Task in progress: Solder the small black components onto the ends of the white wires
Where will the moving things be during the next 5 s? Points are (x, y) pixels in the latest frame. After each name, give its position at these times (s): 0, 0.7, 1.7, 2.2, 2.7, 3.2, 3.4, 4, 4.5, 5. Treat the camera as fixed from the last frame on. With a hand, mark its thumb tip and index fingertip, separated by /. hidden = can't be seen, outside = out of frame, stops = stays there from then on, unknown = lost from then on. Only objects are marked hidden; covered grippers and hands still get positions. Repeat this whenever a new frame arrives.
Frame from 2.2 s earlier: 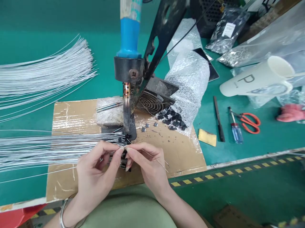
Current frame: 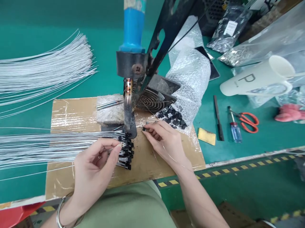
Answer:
thin solder wire: (168, 153) (173, 147) (157, 151) (156, 151) (143, 142) (157, 161) (158, 160) (157, 157) (158, 155) (158, 155)
small bunch of white wires: (62, 156) (63, 154) (65, 153) (65, 152) (65, 150) (64, 149) (64, 147) (63, 146) (63, 144) (62, 143)
small black component: (144, 129) hidden (130, 144) (129, 143) (127, 141) (125, 136) (125, 135) (125, 133) (125, 131) (125, 130)
left hand: (118, 146)/(119, 148) (118, 145)/(117, 147) (123, 147)/(125, 153) (123, 147)/(124, 153) (124, 143)/(123, 147) (122, 138)/(122, 142) (122, 137)/(122, 140) (122, 135)/(123, 138) stops
right hand: (145, 130)/(143, 128) (148, 136)/(150, 135) (132, 142)/(132, 144) (132, 143)/(132, 144) (148, 142)/(145, 126) (138, 146)/(143, 155) (137, 145)/(142, 154) (136, 141)/(142, 151) (137, 139)/(143, 148) (138, 139)/(143, 149)

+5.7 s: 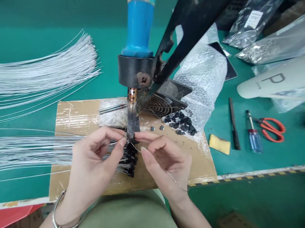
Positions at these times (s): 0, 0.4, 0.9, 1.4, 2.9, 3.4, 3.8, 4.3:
thin solder wire: (165, 170) (165, 170) (164, 169) (164, 169) (162, 171) (161, 171) stops

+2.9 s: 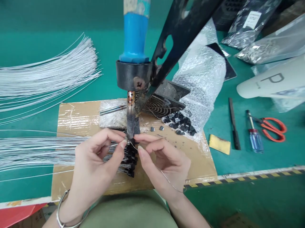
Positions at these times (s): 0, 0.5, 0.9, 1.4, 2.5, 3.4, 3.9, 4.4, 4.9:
right hand: (139, 149)/(143, 159) (138, 151)/(141, 159) (137, 149)/(141, 159) (137, 151)/(140, 158) (137, 151)/(138, 157) (137, 150)/(138, 156) (136, 149)/(137, 154) (137, 148)/(138, 156) (137, 150)/(138, 159)

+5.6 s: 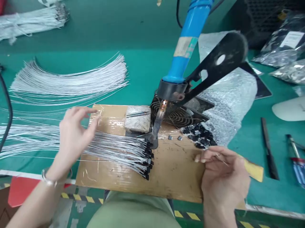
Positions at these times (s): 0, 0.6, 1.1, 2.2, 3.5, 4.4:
thin solder wire: (222, 160) (221, 165) (203, 183) (182, 182) hidden (178, 169)
small bunch of white wires: hidden (50, 99) (33, 130) (80, 137) (99, 145) (100, 147)
left hand: (99, 116)/(96, 114) (95, 96)/(99, 93) (92, 143)/(91, 143) (132, 164)/(131, 169) (145, 157)/(143, 165) (143, 156)/(142, 162)
right hand: (239, 155)/(212, 151) (224, 153)/(203, 154) (181, 164)/(176, 165) (157, 167)/(154, 174) (192, 153)/(173, 159) (154, 158)/(152, 158)

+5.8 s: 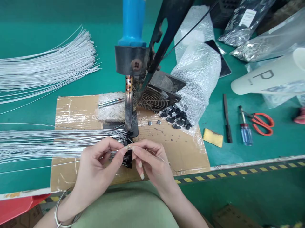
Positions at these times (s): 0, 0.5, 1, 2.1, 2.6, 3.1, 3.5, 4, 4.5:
thin solder wire: (156, 156) (159, 153) (157, 155) (156, 156) (158, 156) (157, 156) (158, 156) (188, 149) (187, 147)
small black component: (159, 122) (159, 122) (159, 122) (159, 122) (159, 122) (159, 122) (159, 122) (158, 122) (153, 127)
left hand: (123, 149)/(122, 155) (122, 147)/(123, 153) (122, 146)/(123, 150) (124, 149)/(124, 153) (124, 151)/(125, 156) (124, 149)/(124, 154) (125, 147)/(125, 152) (122, 145)/(123, 146) (121, 147)/(123, 148)
right hand: (133, 148)/(129, 150) (133, 145)/(130, 146) (134, 145)/(128, 144) (133, 148)/(130, 148) (134, 150)/(133, 152) (134, 148)/(131, 149) (134, 147)/(130, 146) (162, 124)/(159, 121) (163, 129)/(165, 130)

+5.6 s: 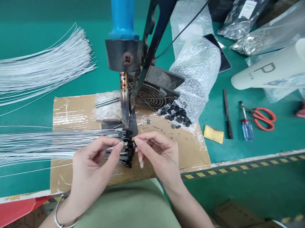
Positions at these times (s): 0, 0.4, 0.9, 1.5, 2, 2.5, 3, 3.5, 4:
thin solder wire: (163, 149) (156, 150) (156, 149) (159, 157) (157, 154) stops
small bunch of white wires: (61, 155) (61, 155) (62, 155) (64, 151) (64, 146) (61, 143) (60, 143) (59, 144) (57, 145)
small black component: (134, 144) (127, 145) (128, 145) (128, 139) (126, 133) (123, 129) stops
left hand: (120, 144)/(120, 147) (123, 148)/(124, 153) (124, 147)/(125, 152) (123, 141)/(123, 146) (123, 135)/(123, 139) (122, 132)/(121, 135) stops
right hand: (135, 141)/(136, 142) (129, 143)/(130, 145) (130, 141)/(132, 144) (148, 140)/(142, 140) (139, 141)/(145, 150) (137, 138)/(144, 149) stops

